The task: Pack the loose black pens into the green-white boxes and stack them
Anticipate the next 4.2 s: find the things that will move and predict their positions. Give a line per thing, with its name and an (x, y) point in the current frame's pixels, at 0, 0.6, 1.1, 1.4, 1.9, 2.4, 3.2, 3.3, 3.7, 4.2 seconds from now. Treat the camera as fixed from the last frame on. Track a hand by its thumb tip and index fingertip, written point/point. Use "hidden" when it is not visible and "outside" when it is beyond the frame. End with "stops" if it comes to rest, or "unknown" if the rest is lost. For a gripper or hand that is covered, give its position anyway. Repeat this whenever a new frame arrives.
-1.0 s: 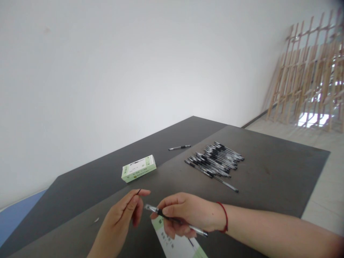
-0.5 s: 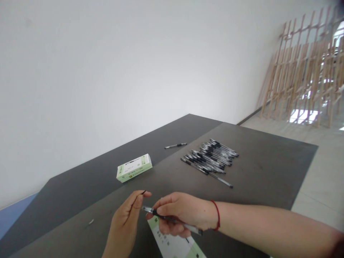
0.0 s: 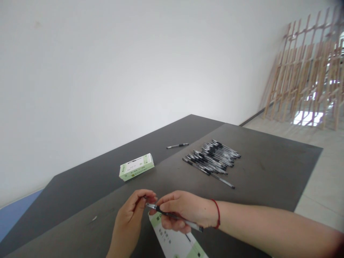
green-white pen box: (176, 242) (176, 242) (176, 242) (176, 242) (176, 242) (176, 242) (176, 242) (176, 242) (176, 236) (177, 223)
black gel pen: (175, 216) (175, 215) (174, 213) (175, 212) (176, 215) (178, 216) (182, 224) (183, 225) (174, 199) (165, 182)
left hand: (147, 196)/(151, 195) (149, 199)/(156, 191) (146, 200)/(153, 193) (146, 202)/(151, 194) (149, 202)/(155, 195) (152, 204)/(157, 192) (153, 211)/(160, 192) (155, 210)/(158, 189) (151, 221)/(147, 221) (161, 204)/(160, 196)
right hand: (162, 210)/(152, 217) (162, 206)/(155, 213) (162, 205)/(156, 210) (162, 208)/(152, 216) (163, 208)/(155, 213) (161, 212)/(165, 217) (156, 213)/(162, 217) (155, 210)/(159, 214) (170, 199)/(172, 203) (162, 184)/(163, 191)

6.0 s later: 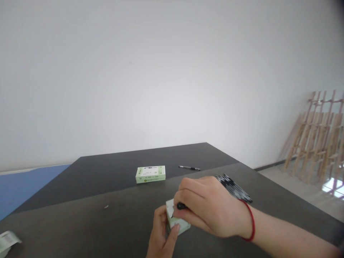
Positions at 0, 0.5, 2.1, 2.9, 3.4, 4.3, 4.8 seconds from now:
green-white pen box: (177, 221) (171, 217) (176, 216) (179, 214) (174, 208) (171, 210) (169, 203)
pair of black gel pens: hidden hidden (200, 197) (206, 184) (190, 164) (171, 190) hidden
left hand: (175, 223)/(170, 208) (172, 222)/(167, 210) (170, 225)/(168, 211) (170, 223)/(170, 207) (169, 215)/(168, 202) (169, 213)/(167, 199) (163, 208)/(158, 200)
right hand: (174, 208)/(179, 208) (175, 216)/(175, 210) (205, 198)/(203, 194) (203, 183)/(203, 182) (187, 167)/(187, 165) (164, 198)/(166, 185) (203, 184)/(204, 182)

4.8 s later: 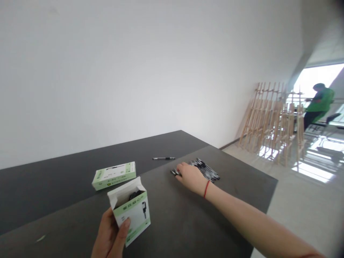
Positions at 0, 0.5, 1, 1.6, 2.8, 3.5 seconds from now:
green-white pen box: (132, 214) (134, 214) (137, 214) (139, 214) (134, 223) (131, 228)
small bunch of black gel pens: (182, 177) (180, 182) (180, 191) (145, 180) (130, 207) hidden
right hand: (176, 174)/(178, 172) (175, 181)/(178, 177) (168, 190)/(171, 184) (146, 176)/(147, 174) (130, 202)/(130, 198) (132, 216)/(127, 220)

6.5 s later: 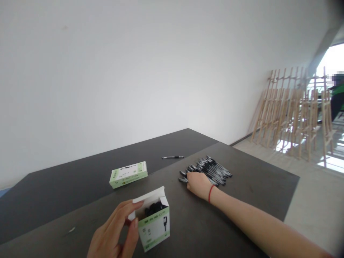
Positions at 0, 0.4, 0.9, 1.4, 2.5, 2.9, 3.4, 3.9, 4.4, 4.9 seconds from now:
green-white pen box: (153, 222) (157, 224) (159, 223) stops
pair of black gel pens: (189, 183) (180, 168) (164, 182) (154, 203) (143, 198) (145, 198) (146, 198) (144, 200) (144, 201) (158, 180)
small black pen clip: hidden hidden hidden hidden hidden (173, 173) (153, 173) (147, 186) hidden hidden
left hand: (135, 219)/(143, 206) (139, 221)/(145, 206) (141, 219)/(147, 204) (139, 218)/(149, 206) (145, 211)/(149, 204) (147, 211)/(153, 206) (148, 211)/(155, 203) (148, 211)/(154, 207) (150, 212)/(157, 209) (149, 218)/(151, 205)
right hand: (187, 180)/(190, 178) (181, 152)/(181, 156) (167, 164)/(163, 169) (154, 187)/(154, 189) (173, 191)/(175, 185) (174, 168)/(173, 168) (155, 174)/(153, 169) (149, 186)/(148, 190) (142, 199)/(144, 186) (155, 168)/(163, 171)

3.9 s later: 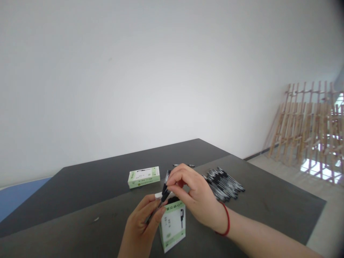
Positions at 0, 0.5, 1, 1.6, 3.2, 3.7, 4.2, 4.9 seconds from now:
green-white pen box: (173, 224) (173, 224) (174, 223) (176, 223) (177, 223) (178, 224) (177, 230) (176, 225)
pair of black gel pens: (163, 196) (163, 198) (177, 179) (174, 191) hidden hidden hidden hidden
pair of black gel pens: hidden hidden hidden hidden (202, 192) (188, 176) (175, 189) (166, 198)
left hand: (165, 208)/(169, 206) (166, 209)/(172, 208) (165, 215)/(166, 204) (165, 218)/(168, 206) (166, 218)/(164, 206) (167, 223)/(167, 205) (168, 222)/(165, 206) (166, 218)/(163, 200)
right hand: (169, 184)/(169, 186) (164, 194)/(164, 184) (176, 169)/(181, 173) (173, 192)/(171, 189) (193, 187)/(196, 185) (186, 171)/(187, 173) (165, 196)/(167, 189) (172, 189)/(158, 186)

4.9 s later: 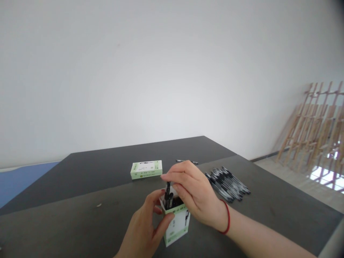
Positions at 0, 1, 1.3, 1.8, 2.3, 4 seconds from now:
green-white pen box: (176, 220) (172, 215) (172, 211) (179, 214) (179, 213) (186, 220)
left hand: (166, 212)/(164, 194) (161, 204)/(158, 184) (160, 205)/(157, 181) (162, 212)/(167, 195) (162, 214)/(169, 201) unknown
right hand: (175, 185)/(160, 180) (180, 212)/(178, 174) (178, 209)/(180, 173) (178, 217)/(177, 183) (190, 197)/(175, 186) (190, 192)/(177, 188)

